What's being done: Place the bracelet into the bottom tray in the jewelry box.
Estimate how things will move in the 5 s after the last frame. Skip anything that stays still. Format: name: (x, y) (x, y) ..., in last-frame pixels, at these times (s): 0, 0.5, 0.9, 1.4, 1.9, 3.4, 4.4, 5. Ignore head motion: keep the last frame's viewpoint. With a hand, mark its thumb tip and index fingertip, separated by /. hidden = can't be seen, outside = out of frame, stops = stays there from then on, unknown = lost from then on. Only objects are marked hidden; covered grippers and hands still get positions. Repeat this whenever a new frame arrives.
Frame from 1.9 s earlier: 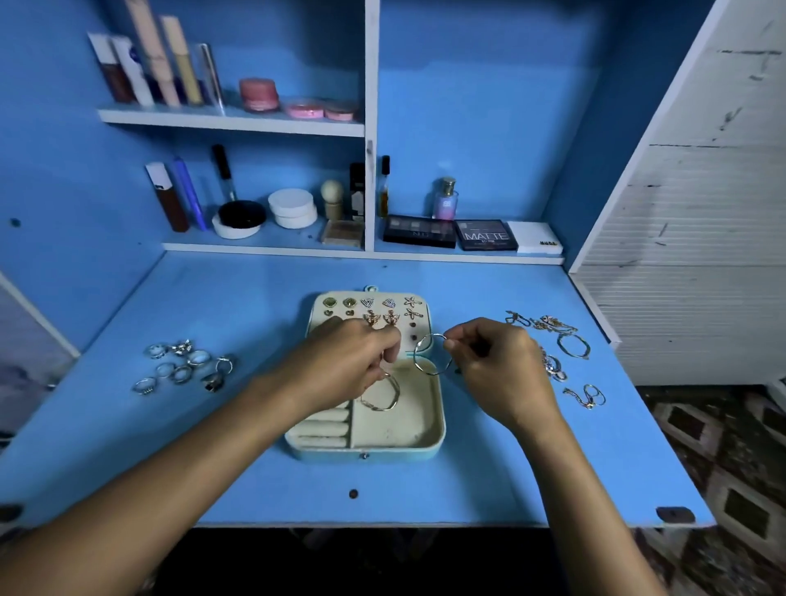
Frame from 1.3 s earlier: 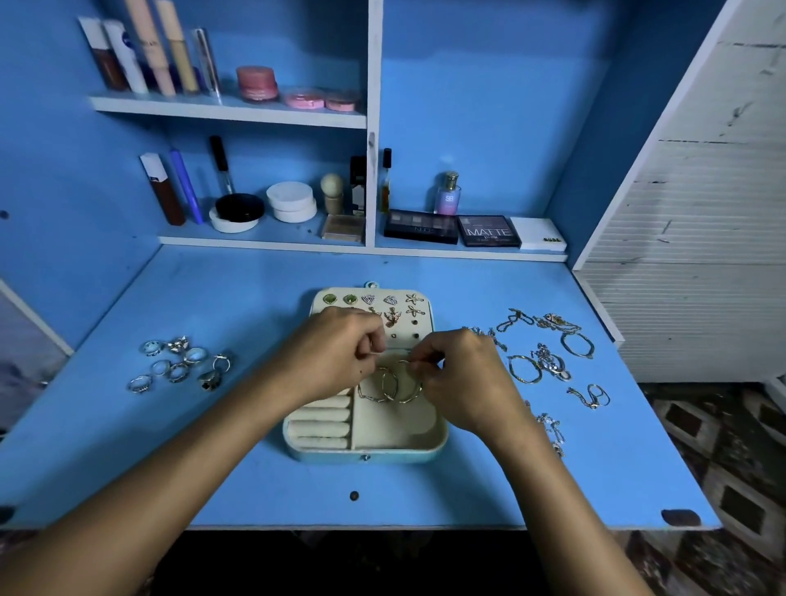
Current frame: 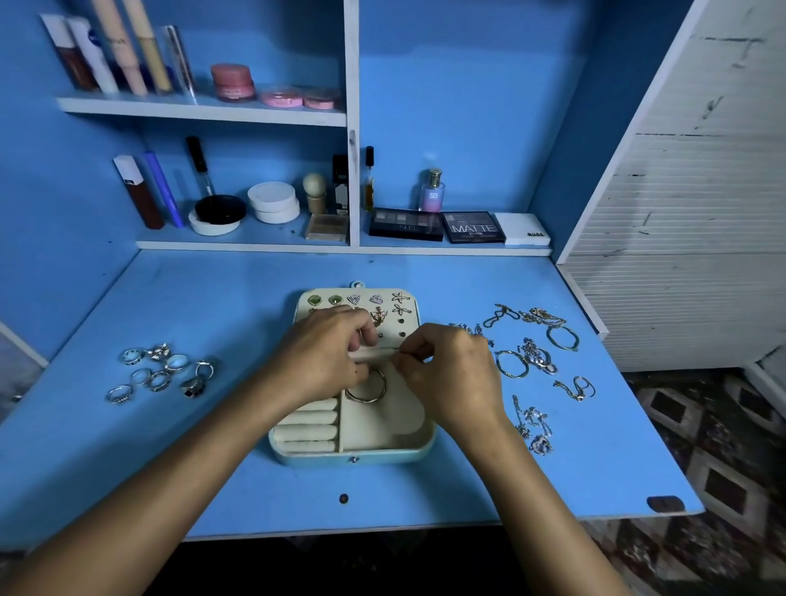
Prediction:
medium gold hoop bracelet: (511, 364) (511, 364) (511, 364) (514, 363) (507, 365) (408, 385) (398, 379) (401, 380)
medium gold hoop bracelet: (562, 337) (562, 337) (562, 337) (560, 341) hidden (445, 363) (408, 378) (408, 381)
left hand: (363, 368)/(373, 346) (464, 337)/(459, 330) (527, 359)/(518, 338) (523, 376)/(514, 347) (509, 356)/(513, 349) (398, 364)/(400, 364) (398, 390)/(389, 361) (400, 394)/(396, 358)
right hand: (399, 354)/(401, 350) (511, 318)/(515, 322) (573, 321)/(573, 324) (575, 331)/(574, 332) (567, 333)/(568, 332) (465, 348)/(458, 354) (411, 350)/(410, 348) (419, 361)/(412, 358)

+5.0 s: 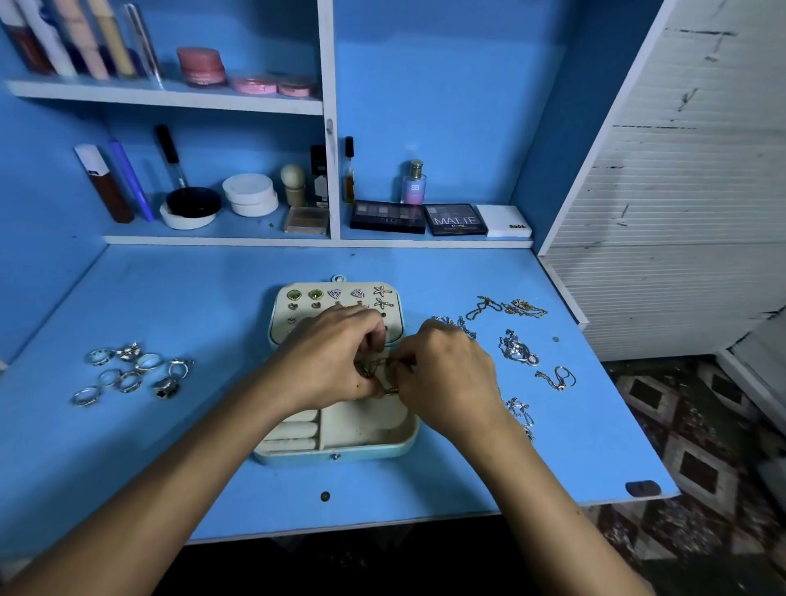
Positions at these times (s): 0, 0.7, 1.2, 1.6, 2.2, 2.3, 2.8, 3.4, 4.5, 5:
small silver hoop bracelet: hidden hidden (456, 359) (456, 359) (458, 359) (457, 357) (449, 338) (395, 342) (367, 408) (370, 406)
small silver hoop bracelet: hidden hidden hidden hidden hidden hidden hidden (471, 327) (381, 399) (373, 405)
left hand: (382, 388)/(376, 352) (392, 361)/(386, 339) (443, 329)/(445, 325) (467, 362)/(470, 342) (466, 356)/(469, 346) (466, 349)/(469, 346) (455, 329)/(461, 328) (398, 330)/(402, 334) (360, 392)/(366, 380) (367, 428)/(358, 381)
right hand: (400, 354)/(393, 352) (424, 338)/(414, 339) (522, 311)/(514, 312) (537, 342)/(538, 345) (538, 341)/(535, 350) (538, 338)/(535, 342) (540, 338)/(527, 320) (490, 316)/(480, 319) (397, 379)/(399, 373) (388, 385)/(392, 377)

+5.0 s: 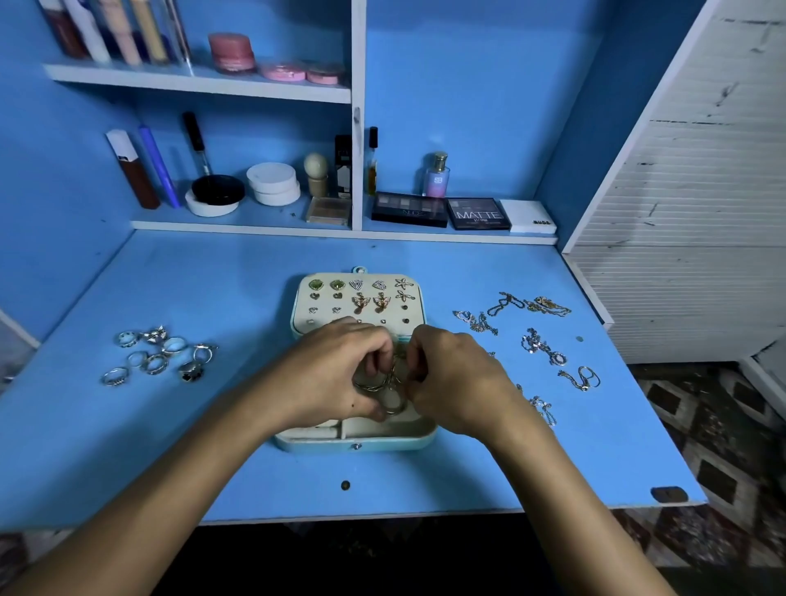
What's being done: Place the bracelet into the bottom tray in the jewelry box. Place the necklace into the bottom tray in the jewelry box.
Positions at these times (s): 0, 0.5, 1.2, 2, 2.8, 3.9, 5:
cream earring panel of the jewelry box: (357, 304) (357, 304) (357, 304) (354, 298) (356, 342) (360, 374) (360, 374)
left hand: (389, 419)/(381, 372) (388, 409)/(381, 370) (294, 272)/(304, 259) (297, 260)/(311, 257) (268, 342)/(280, 337) (314, 315)/(320, 317) (466, 319)/(467, 312)
right hand: (410, 377)/(415, 370) (416, 374)/(421, 372) (437, 286)/(420, 272) (437, 273)/(412, 267) (448, 341)/(438, 340) (474, 349)/(457, 345) (504, 325)/(500, 323)

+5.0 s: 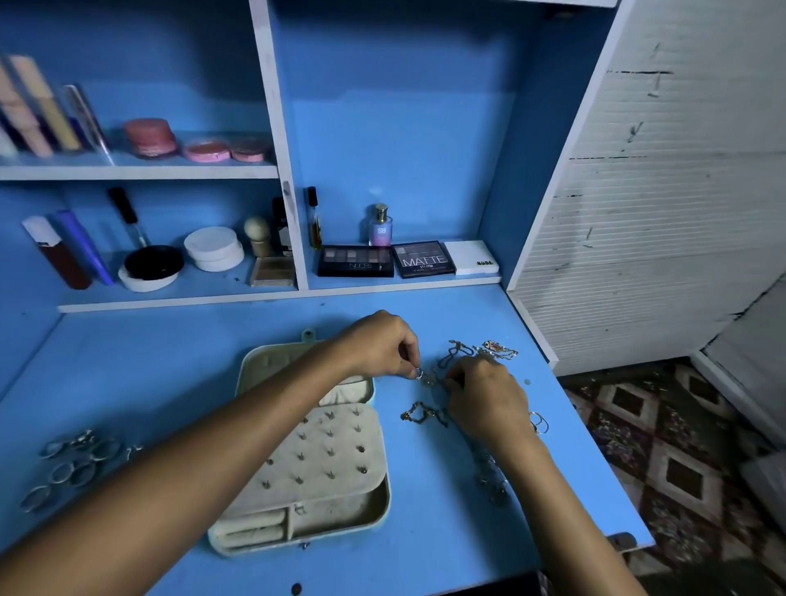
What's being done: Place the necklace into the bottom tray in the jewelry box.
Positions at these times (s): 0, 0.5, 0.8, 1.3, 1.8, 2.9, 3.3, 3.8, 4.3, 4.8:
thin silver necklace with small pendant: (429, 377) (430, 364) (424, 353) (372, 338) (347, 326) (315, 329) (296, 331) (296, 333) (289, 348) (287, 330)
left hand: (416, 375)/(417, 367) (437, 350)/(438, 346) (430, 329)/(434, 328) (375, 305)/(383, 289) (338, 290)/(351, 281) (306, 274)/(315, 261) (292, 280)/(299, 268) (286, 279)/(296, 269) (281, 300)/(280, 328) (250, 312)/(257, 338)
right hand: (453, 378)/(450, 374) (458, 331)/(450, 337) (440, 302)/(435, 309) (413, 270)/(406, 269) (378, 261)/(371, 257) (315, 296)/(322, 275) (331, 299)/(320, 280) (299, 305)/(300, 311) (303, 304)/(300, 310) (328, 314)/(325, 312)

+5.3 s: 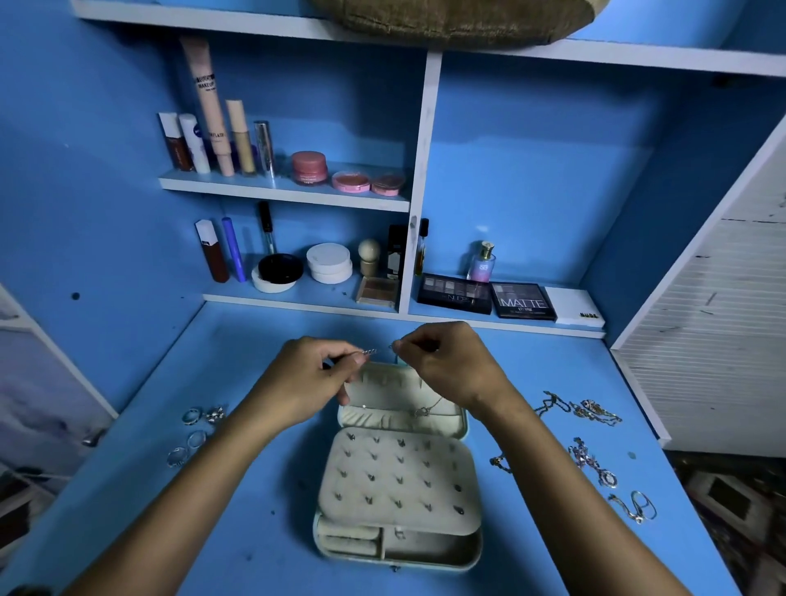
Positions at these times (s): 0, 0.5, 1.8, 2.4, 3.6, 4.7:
thin silver necklace with small pendant: (395, 372) hidden (383, 396) (412, 407) (367, 399) hidden
left hand: (362, 355)/(368, 372) (351, 362)/(345, 381) (356, 357)/(370, 362) (419, 414)/(419, 404) (360, 395)/(374, 391) (379, 412)/(376, 417)
right hand: (396, 341)/(395, 354) (369, 366)/(376, 368) (390, 363)/(392, 379) (428, 409)/(424, 404) (415, 408)/(411, 411) (418, 408)/(413, 411)

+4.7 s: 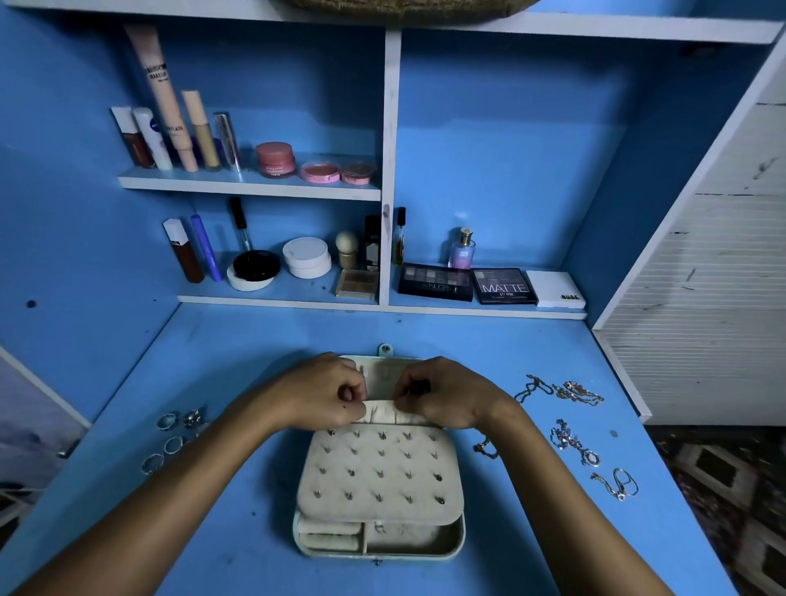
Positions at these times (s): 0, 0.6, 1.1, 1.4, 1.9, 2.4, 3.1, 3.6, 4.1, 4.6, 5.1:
silver necklace with round pendant: (572, 442) (572, 442) (572, 442) (572, 442) (572, 442) (576, 438) (556, 414) (550, 415) (480, 378) (411, 391) (391, 410)
left hand: (360, 406)/(357, 411) (365, 408)/(353, 403) (431, 381)/(427, 385) (512, 401)/(511, 398) (558, 431)/(556, 428) (535, 418)/(528, 426) (540, 389)/(541, 383) (499, 342)/(504, 338) (440, 302)/(450, 306) (389, 286)/(392, 301) (374, 319)/(378, 333)
right hand: (399, 399)/(394, 403) (404, 402)/(396, 404) (470, 385)/(466, 385) (545, 397)/(544, 397) (581, 442)/(579, 439) (575, 446)/(573, 446) (540, 408)/(541, 411) (532, 359)/(531, 366) (498, 299)/(496, 308) (445, 306)/(440, 308) (395, 325)/(401, 345)

